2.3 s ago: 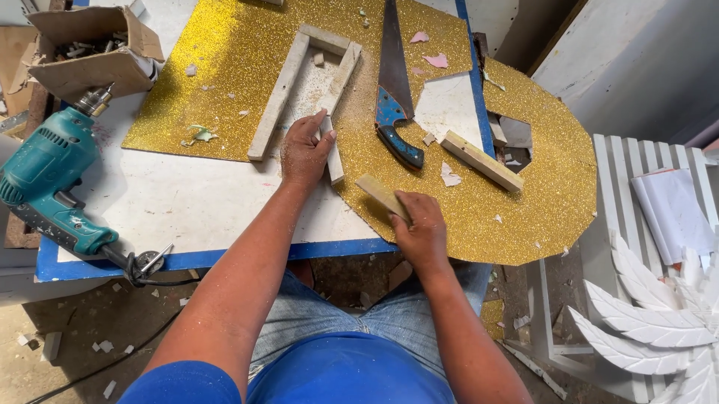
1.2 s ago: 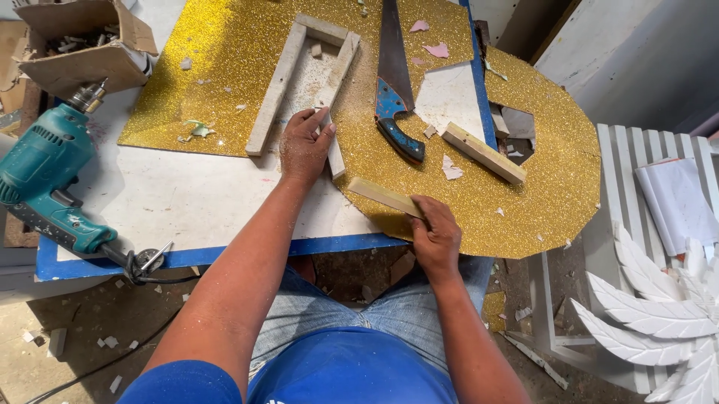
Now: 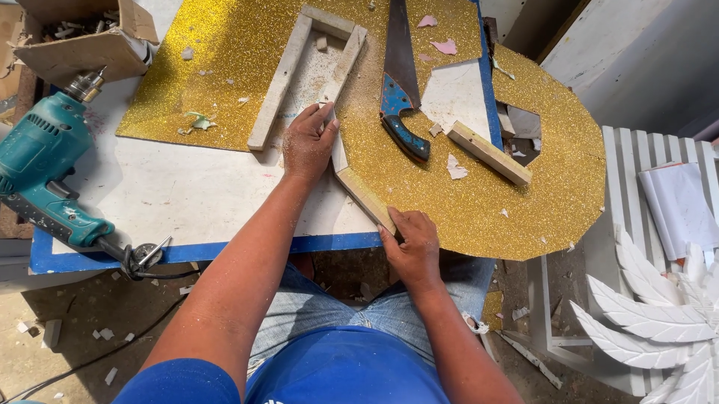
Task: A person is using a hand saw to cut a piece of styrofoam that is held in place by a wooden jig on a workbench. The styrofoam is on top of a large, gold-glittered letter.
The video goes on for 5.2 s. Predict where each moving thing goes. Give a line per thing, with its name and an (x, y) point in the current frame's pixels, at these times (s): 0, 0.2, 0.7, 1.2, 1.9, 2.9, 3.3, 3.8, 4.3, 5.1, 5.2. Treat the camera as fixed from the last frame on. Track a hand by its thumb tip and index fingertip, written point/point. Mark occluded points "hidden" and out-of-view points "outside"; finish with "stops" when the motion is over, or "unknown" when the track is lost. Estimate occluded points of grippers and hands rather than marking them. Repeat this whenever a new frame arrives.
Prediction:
left hand: (335, 122)/(329, 103) (334, 122)/(329, 103) (334, 120)/(330, 101) (334, 121)/(330, 101) (335, 121)/(331, 103) (336, 120)/(332, 102) (335, 119)/(330, 101) (337, 120)/(331, 101) (332, 117)/(328, 99) (355, 185)/(354, 163) (356, 186)/(355, 163)
right hand: (380, 228)/(388, 209) (380, 228)/(388, 209) (380, 228)/(388, 209) (380, 228)/(389, 209) (380, 228)/(390, 210) (378, 233)/(392, 204) (388, 240)/(402, 205) (391, 237)/(401, 208) (389, 237)/(394, 212) (463, 196)/(475, 178) (488, 183)/(501, 166)

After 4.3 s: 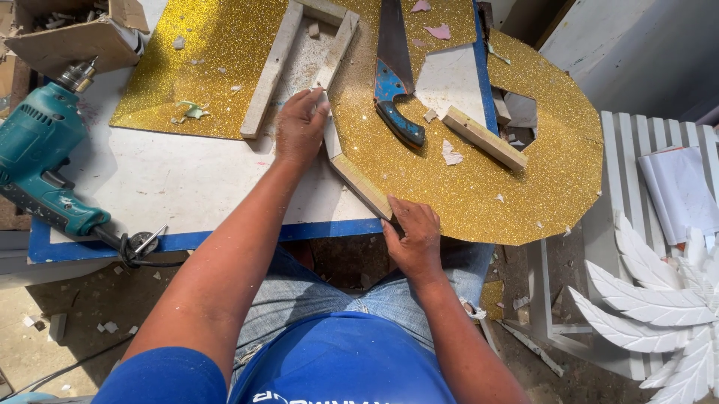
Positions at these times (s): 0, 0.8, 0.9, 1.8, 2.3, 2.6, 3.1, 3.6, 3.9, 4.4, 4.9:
short wooden stick: (484, 139) (484, 139) (484, 139) (449, 221) (437, 227) stops
left hand: (324, 104)/(320, 86) (348, 171)/(346, 149) (349, 172)/(347, 149) (387, 225)/(392, 187) (388, 233)/(399, 197) (388, 229)/(397, 198) stops
right hand: (383, 222)/(387, 197) (456, 180)/(468, 162) (482, 167)/(494, 149) (467, 234)/(468, 216) (452, 240)/(455, 223) (450, 239)/(453, 222) (456, 243)/(461, 218) (476, 246)/(480, 223) stops

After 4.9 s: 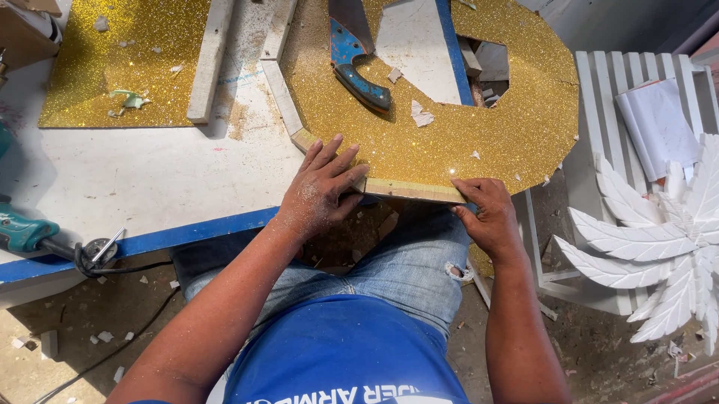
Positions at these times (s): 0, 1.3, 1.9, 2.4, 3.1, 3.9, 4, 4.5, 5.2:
short wooden stick: (417, 191) (398, 260) (402, 211) (459, 178) (430, 186) (411, 188) stops
left hand: (360, 198)/(366, 169) (356, 227)/(369, 240) (379, 164)/(409, 192) (366, 80)/(398, 78) (361, 195)/(371, 168) (366, 202)/(367, 174) stops
right hand: (451, 206)/(452, 182) (414, 275)/(413, 248) (418, 233)/(398, 219) (467, 210)/(440, 202) (451, 200)/(451, 180) (428, 201)/(429, 181) stops

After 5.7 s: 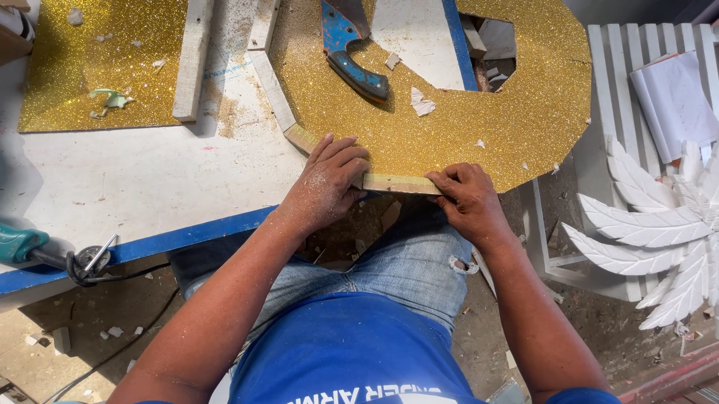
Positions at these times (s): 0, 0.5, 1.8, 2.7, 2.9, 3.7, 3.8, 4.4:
left hand: (366, 198)/(366, 171) (365, 201)/(365, 173) (364, 196)/(363, 173) (367, 202)/(366, 170) (368, 201)/(365, 169) (366, 199)/(366, 172) (363, 196)/(365, 171) (359, 181)/(363, 172)
right hand: (430, 196)/(427, 175) (431, 196)/(427, 176) (459, 206)/(464, 159) (453, 203)/(475, 163) (453, 203)/(476, 163) (446, 203)/(458, 170) (443, 203)/(452, 169) (435, 197)/(433, 176)

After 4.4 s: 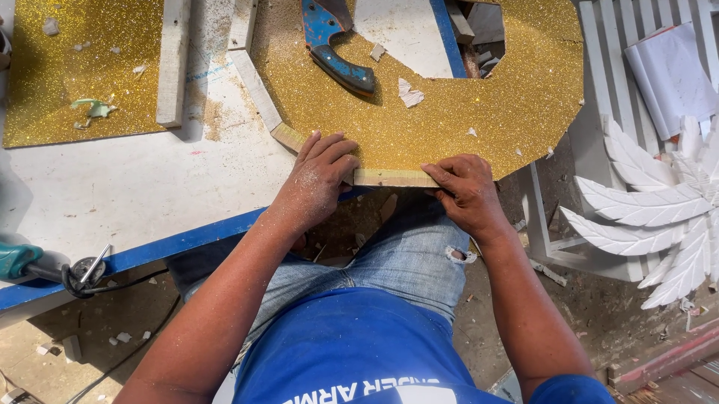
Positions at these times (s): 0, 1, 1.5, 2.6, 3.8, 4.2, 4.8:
left hand: (350, 176)/(354, 167) (362, 195)/(358, 162) (353, 192)/(358, 157) (359, 195)/(354, 169) (355, 195)/(356, 166) (350, 179)/(356, 166) (358, 188)/(356, 166)

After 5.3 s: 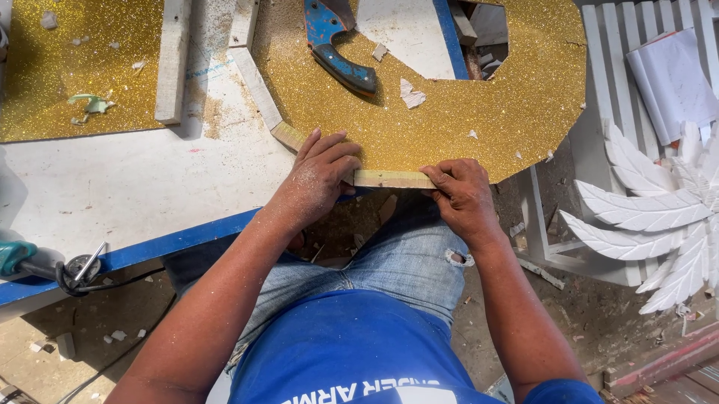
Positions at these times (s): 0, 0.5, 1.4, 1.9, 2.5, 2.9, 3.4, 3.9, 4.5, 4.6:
left hand: (351, 182)/(356, 169) (349, 179)/(354, 167) (375, 190)/(361, 171) (373, 186)/(361, 169) stops
right hand: (425, 189)/(423, 171) (425, 188)/(423, 170) (425, 190)/(423, 168) (454, 191)/(450, 167) (471, 192)/(477, 165) (480, 197)/(488, 180) (458, 213)/(477, 188) (431, 225)/(452, 193) (436, 220)/(463, 188) (435, 221)/(465, 188)

